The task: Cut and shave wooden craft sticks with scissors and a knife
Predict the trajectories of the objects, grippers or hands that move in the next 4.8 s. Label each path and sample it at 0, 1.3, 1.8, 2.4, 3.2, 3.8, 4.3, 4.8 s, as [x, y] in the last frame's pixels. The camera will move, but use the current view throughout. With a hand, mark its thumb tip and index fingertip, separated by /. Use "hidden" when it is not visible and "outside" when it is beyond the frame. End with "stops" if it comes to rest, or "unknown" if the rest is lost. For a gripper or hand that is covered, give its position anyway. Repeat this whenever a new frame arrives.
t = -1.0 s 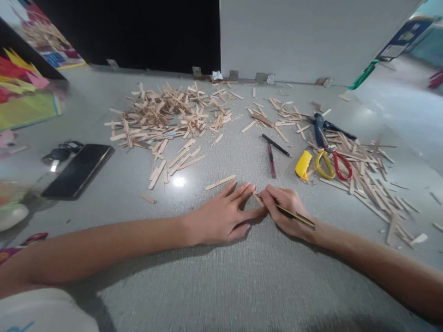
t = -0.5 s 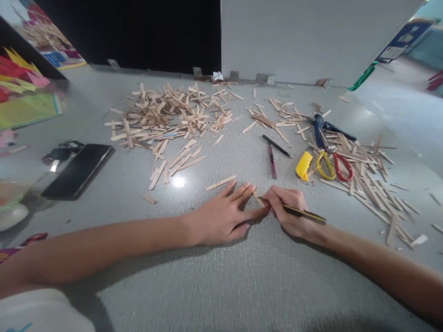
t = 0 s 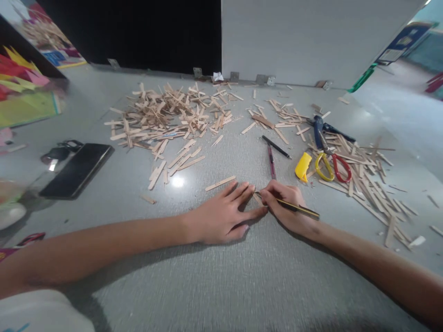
yellow and black pencil: [290, 206] [287, 216] [289, 215] [300, 208] [283, 162] [272, 201] [265, 208] [267, 209]
wooden craft stick: [258, 197] [257, 198] [257, 199] [253, 198] [245, 194] [246, 202] [248, 202] [249, 201]
left hand: [247, 226]/[266, 209] [247, 225]/[265, 210] [248, 226]/[263, 213] [245, 223]/[262, 210] [232, 197]/[232, 203] [239, 200]/[233, 210] stops
right hand: [260, 190]/[266, 203] [260, 196]/[272, 211] [262, 197]/[273, 213] [270, 188]/[269, 201] [274, 178]/[294, 142] [276, 204]/[270, 205] [278, 218]/[266, 205] [284, 215]/[265, 206]

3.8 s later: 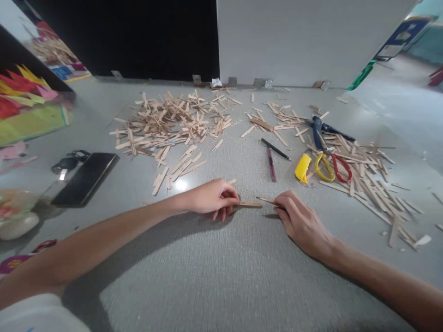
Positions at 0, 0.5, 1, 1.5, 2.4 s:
yellow and black pencil: [273, 203] [266, 210] [268, 211] stops
right hand: [277, 206]/[271, 207] [279, 220]/[267, 207] [285, 217]/[266, 208] stops

